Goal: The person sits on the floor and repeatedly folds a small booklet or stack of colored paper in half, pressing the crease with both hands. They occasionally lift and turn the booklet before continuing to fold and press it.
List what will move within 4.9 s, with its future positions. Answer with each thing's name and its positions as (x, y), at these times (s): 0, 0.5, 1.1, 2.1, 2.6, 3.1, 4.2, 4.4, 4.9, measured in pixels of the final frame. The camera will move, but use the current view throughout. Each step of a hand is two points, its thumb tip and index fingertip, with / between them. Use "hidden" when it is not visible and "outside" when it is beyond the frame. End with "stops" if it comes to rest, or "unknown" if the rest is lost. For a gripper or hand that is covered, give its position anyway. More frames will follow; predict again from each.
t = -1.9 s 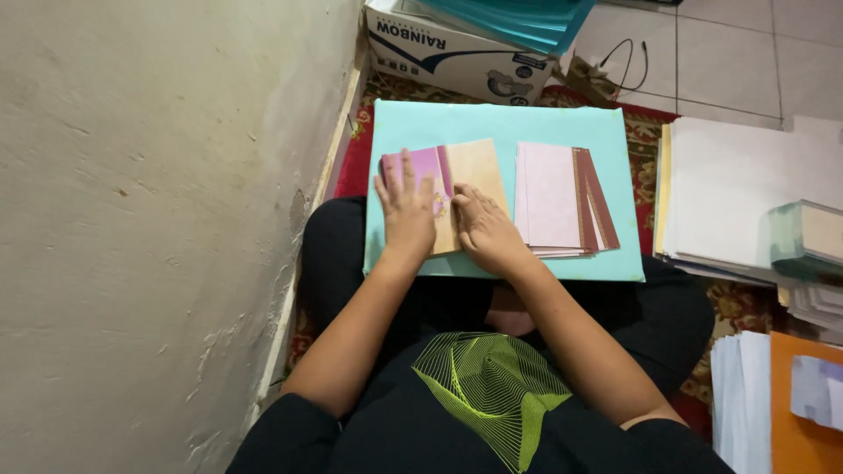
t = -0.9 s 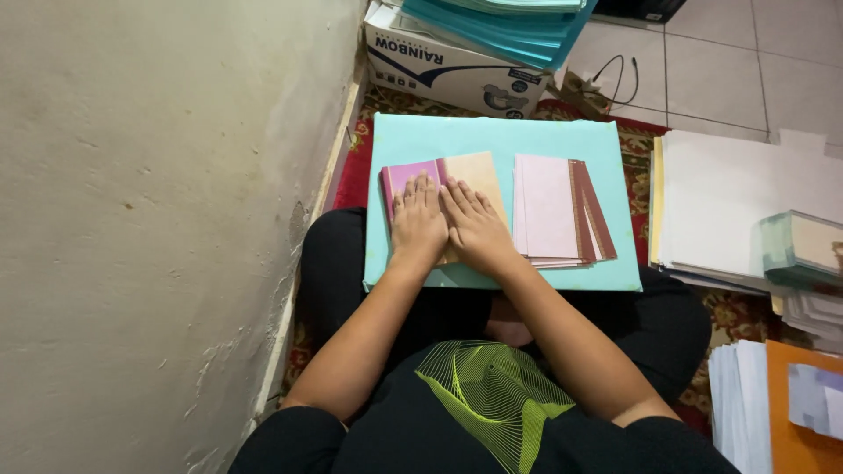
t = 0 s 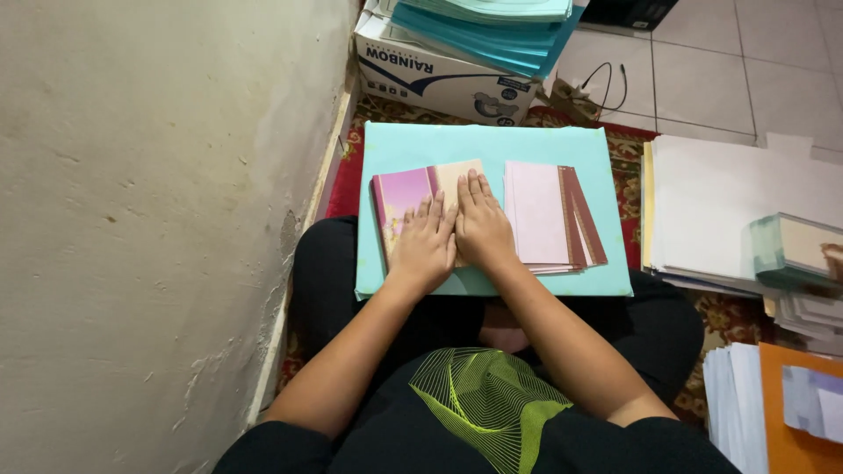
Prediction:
left hand: (451, 239)/(455, 206) (454, 188)/(439, 157) (452, 213)/(451, 182) (447, 213)/(447, 179) (450, 234)/(440, 197) (413, 221)/(382, 191) (452, 226)/(442, 194) stops
right hand: (461, 212)/(460, 179) (463, 213)/(463, 179) (465, 215)/(463, 178) (466, 215)/(464, 179) (462, 212)/(462, 179) (456, 212)/(479, 180) (465, 209)/(476, 182) (464, 211)/(473, 184) (532, 237)/(578, 209)

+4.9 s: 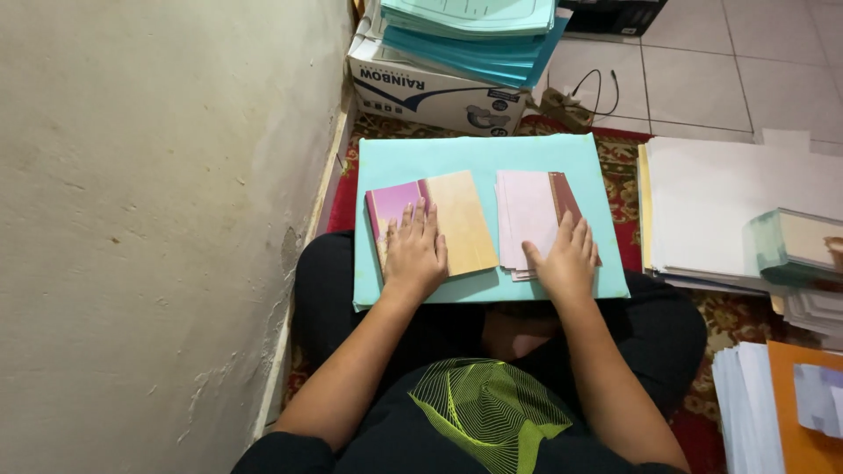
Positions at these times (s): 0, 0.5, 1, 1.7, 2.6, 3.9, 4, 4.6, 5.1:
pink and cream printed card: (537, 220) (539, 220) (538, 219) (439, 233) (427, 231) stops
left hand: (443, 239)/(435, 206) (443, 239)/(435, 206) (443, 239)/(434, 206) (415, 227)/(407, 238) (396, 225)/(371, 205) (407, 232)/(409, 222) stops
right hand: (525, 245)/(569, 216) (523, 248)/(569, 218) (526, 248)/(569, 212) (416, 303)/(413, 272) (446, 282)/(465, 236) (437, 255)/(423, 224) (430, 242)/(421, 212) (426, 241)/(422, 206) (429, 225)/(433, 195)

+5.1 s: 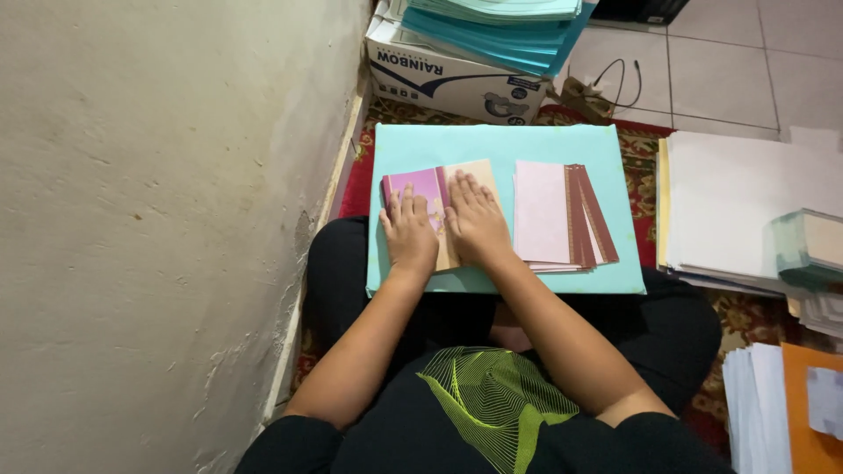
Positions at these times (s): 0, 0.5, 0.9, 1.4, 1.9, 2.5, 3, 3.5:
left hand: (423, 220)/(425, 208) (453, 190)/(445, 167) (461, 239)/(462, 207) (461, 187)/(456, 158) (465, 229)/(458, 198) (465, 195)/(457, 166) (461, 208)/(460, 177) (460, 205)/(458, 175)
right hand: (446, 212)/(451, 181) (471, 212)/(477, 181) (474, 212)/(476, 180) (474, 213)/(477, 180) (475, 217)/(476, 181) (472, 215)/(476, 182) stops

